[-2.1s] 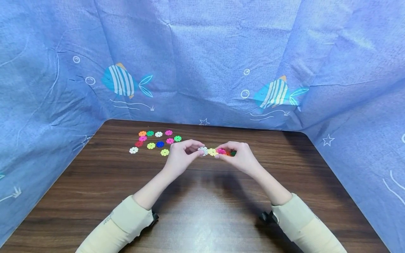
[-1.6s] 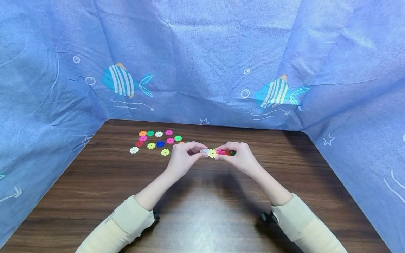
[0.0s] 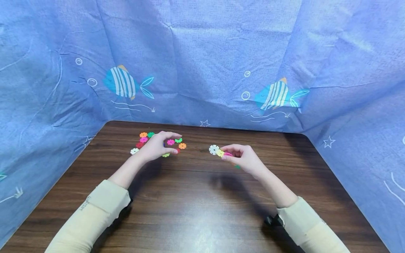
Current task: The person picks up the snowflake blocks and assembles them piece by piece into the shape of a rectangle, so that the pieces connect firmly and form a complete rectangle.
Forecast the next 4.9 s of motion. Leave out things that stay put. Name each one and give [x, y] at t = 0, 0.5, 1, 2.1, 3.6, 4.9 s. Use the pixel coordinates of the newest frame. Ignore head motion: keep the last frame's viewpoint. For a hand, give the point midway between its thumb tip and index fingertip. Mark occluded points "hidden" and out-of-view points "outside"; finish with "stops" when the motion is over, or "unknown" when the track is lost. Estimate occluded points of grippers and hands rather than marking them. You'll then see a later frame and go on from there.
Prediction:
yellow snowflake block: [166, 155] [166, 155] [165, 153] [171, 144] [200, 148] [206, 150]
left hand: [179, 145] [169, 151] [166, 155] [172, 145] [199, 145] [205, 147]

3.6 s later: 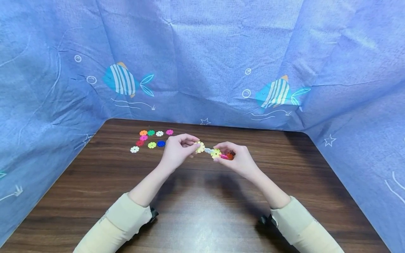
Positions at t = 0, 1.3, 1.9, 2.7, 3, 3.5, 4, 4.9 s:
multicolored chain of snowflake blocks: [222, 156] [223, 156] [225, 166] stops
yellow snowflake block: [200, 147] [206, 148] [216, 142] [226, 141] stops
left hand: [199, 143] [205, 146] [195, 140] [170, 136] [173, 140] [176, 148] stops
right hand: [215, 155] [214, 154] [221, 155] [227, 145] stops

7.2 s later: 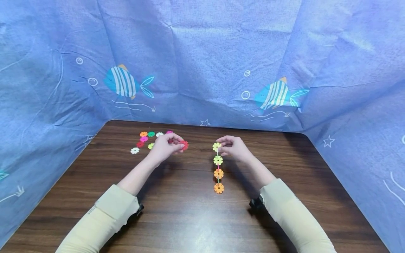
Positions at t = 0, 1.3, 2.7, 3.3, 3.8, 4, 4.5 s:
red snowflake block: [184, 145] [207, 146] [210, 148] [216, 146] stops
left hand: [184, 144] [208, 143] [211, 144] [197, 135] [187, 139] [187, 141] [184, 145]

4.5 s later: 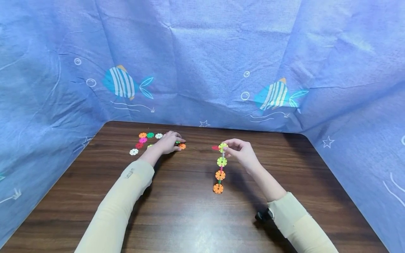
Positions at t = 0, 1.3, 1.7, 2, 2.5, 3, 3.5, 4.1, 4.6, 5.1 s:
orange snowflake block: [182, 146] [184, 143] [189, 141] [192, 142] [199, 146] [206, 149] [208, 150] [209, 150] [209, 151] [212, 151]
left hand: [183, 146] [184, 143] [187, 140] [192, 139] [198, 145] [205, 148] [206, 149] [207, 150] [206, 148] [189, 142]

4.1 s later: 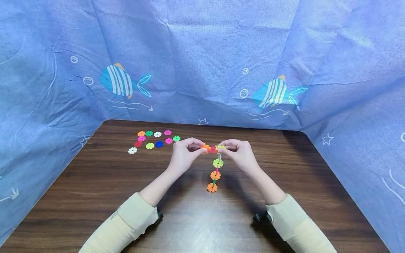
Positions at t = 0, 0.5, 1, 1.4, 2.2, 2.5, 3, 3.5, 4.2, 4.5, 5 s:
multicolored chain of snowflake blocks: [216, 171] [219, 172] [222, 172] [224, 173] [224, 173] [224, 174] [223, 174] [224, 175] [222, 172] [219, 171] [212, 193]
yellow snowflake block: [221, 148] [221, 149] [224, 150] [227, 150] [227, 150] [227, 151] [226, 151] [227, 151] [226, 151] [226, 150] [218, 176]
red snowflake block: [213, 150] [214, 151] [218, 150] [220, 149] [219, 150] [219, 150] [218, 151] [219, 151] [219, 149] [219, 148] [219, 162]
orange snowflake block: [207, 149] [207, 150] [211, 150] [213, 149] [212, 150] [212, 150] [211, 150] [211, 151] [212, 148] [212, 147] [212, 169]
white snowflake block: [132, 150] [132, 150] [132, 150] [132, 150] [132, 150] [132, 150] [132, 150] [133, 148] [147, 145] [156, 143] [168, 145]
left hand: [206, 148] [204, 147] [187, 141] [165, 139] [133, 146] [130, 147] [132, 150] [134, 148] [148, 143] [157, 142] [169, 145]

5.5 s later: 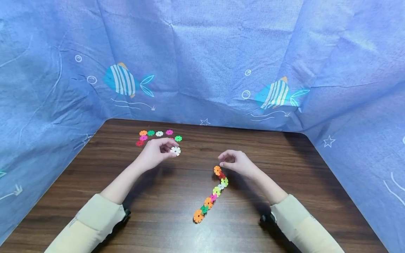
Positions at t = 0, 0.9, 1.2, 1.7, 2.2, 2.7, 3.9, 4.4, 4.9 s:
multicolored chain of snowflake blocks: [214, 197] [214, 194] [214, 188] [223, 174] [229, 168] [228, 169] [225, 169] [225, 169] [230, 167]
yellow snowflake block: [224, 182] [225, 180] [224, 172] [233, 151] [238, 150] [238, 150] [235, 149] [234, 145] [237, 149]
red snowflake block: [221, 176] hidden hidden hidden [227, 147] [225, 148] hidden hidden [227, 148]
orange snowflake block: [217, 170] [220, 168] [221, 162] [218, 149] [220, 147] [217, 147] [215, 149] [215, 148] [221, 145]
white snowflake block: [175, 151] [174, 153] [178, 153] [188, 147] [199, 145] [204, 147] [206, 148] [207, 147] [212, 143]
left hand: [176, 152] [175, 154] [178, 153] [190, 148] [200, 145] [205, 145] [207, 147] [206, 146] [182, 137]
right hand: [220, 163] [221, 175] [221, 168] [220, 152] [220, 148] [217, 149] [215, 149] [216, 146] [224, 142]

